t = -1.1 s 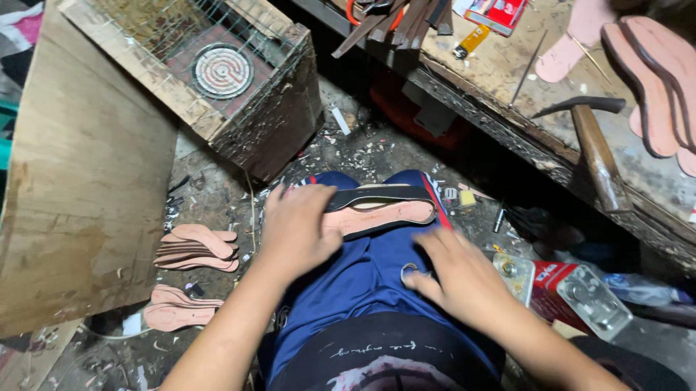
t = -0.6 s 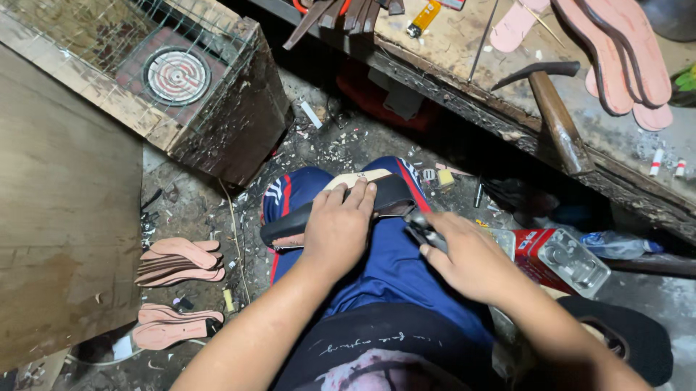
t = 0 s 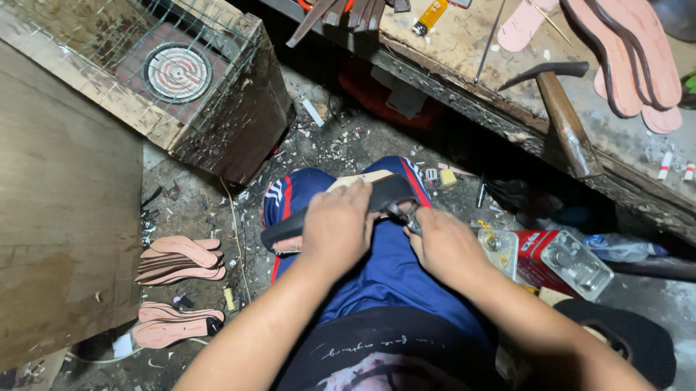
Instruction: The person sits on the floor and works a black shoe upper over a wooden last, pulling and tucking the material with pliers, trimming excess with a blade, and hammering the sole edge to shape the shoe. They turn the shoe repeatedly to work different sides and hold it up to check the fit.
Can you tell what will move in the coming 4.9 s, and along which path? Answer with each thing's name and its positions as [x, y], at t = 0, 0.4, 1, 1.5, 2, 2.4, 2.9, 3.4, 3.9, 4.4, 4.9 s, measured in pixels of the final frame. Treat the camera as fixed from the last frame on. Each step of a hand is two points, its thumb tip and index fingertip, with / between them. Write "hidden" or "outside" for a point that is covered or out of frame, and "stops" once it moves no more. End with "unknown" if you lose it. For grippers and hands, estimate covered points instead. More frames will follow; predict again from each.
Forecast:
black shoe upper on wooden last: [341, 211] [338, 204] [336, 203] [332, 205] [334, 203] [323, 233] [308, 271] [304, 195] [308, 201] [307, 201] [313, 200]
metal lasting pliers: [411, 223] [402, 217] [397, 212] [400, 209] [440, 201] [403, 238] [387, 262] [381, 248] [356, 240] [340, 235] [336, 235]
left hand: [369, 217]/[366, 187] [364, 208]/[361, 180] [373, 194]/[359, 185] [369, 199]/[356, 183] [326, 231]/[312, 185] [302, 241]/[284, 198] [287, 254]/[266, 214] [297, 221]/[281, 181] [307, 245]/[298, 196] [303, 252]/[285, 192] [311, 249]/[298, 192]
right hand: [408, 235]/[422, 222] [412, 232]/[417, 221] [416, 221]/[414, 210] [395, 223]/[404, 197] [415, 203]/[422, 189] [390, 247]/[375, 224] [375, 273]/[362, 255] [367, 263]/[368, 261] [343, 252]/[339, 249] [343, 247]/[333, 215] [334, 245]/[338, 230]

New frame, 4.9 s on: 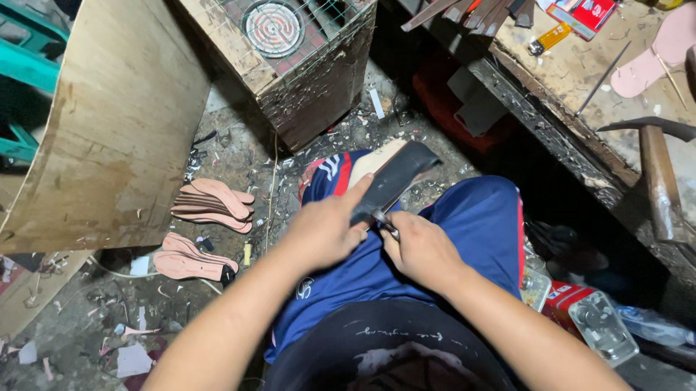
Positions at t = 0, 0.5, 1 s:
black shoe upper on wooden last: [378, 187] [407, 185] [398, 190]
metal lasting pliers: [388, 227] [410, 208] [396, 215]
left hand: [362, 232]/[366, 175] [390, 211]/[400, 176] [382, 216]/[394, 181]
right hand: [384, 236]/[391, 223] [422, 225]/[425, 201] [413, 238]/[413, 225]

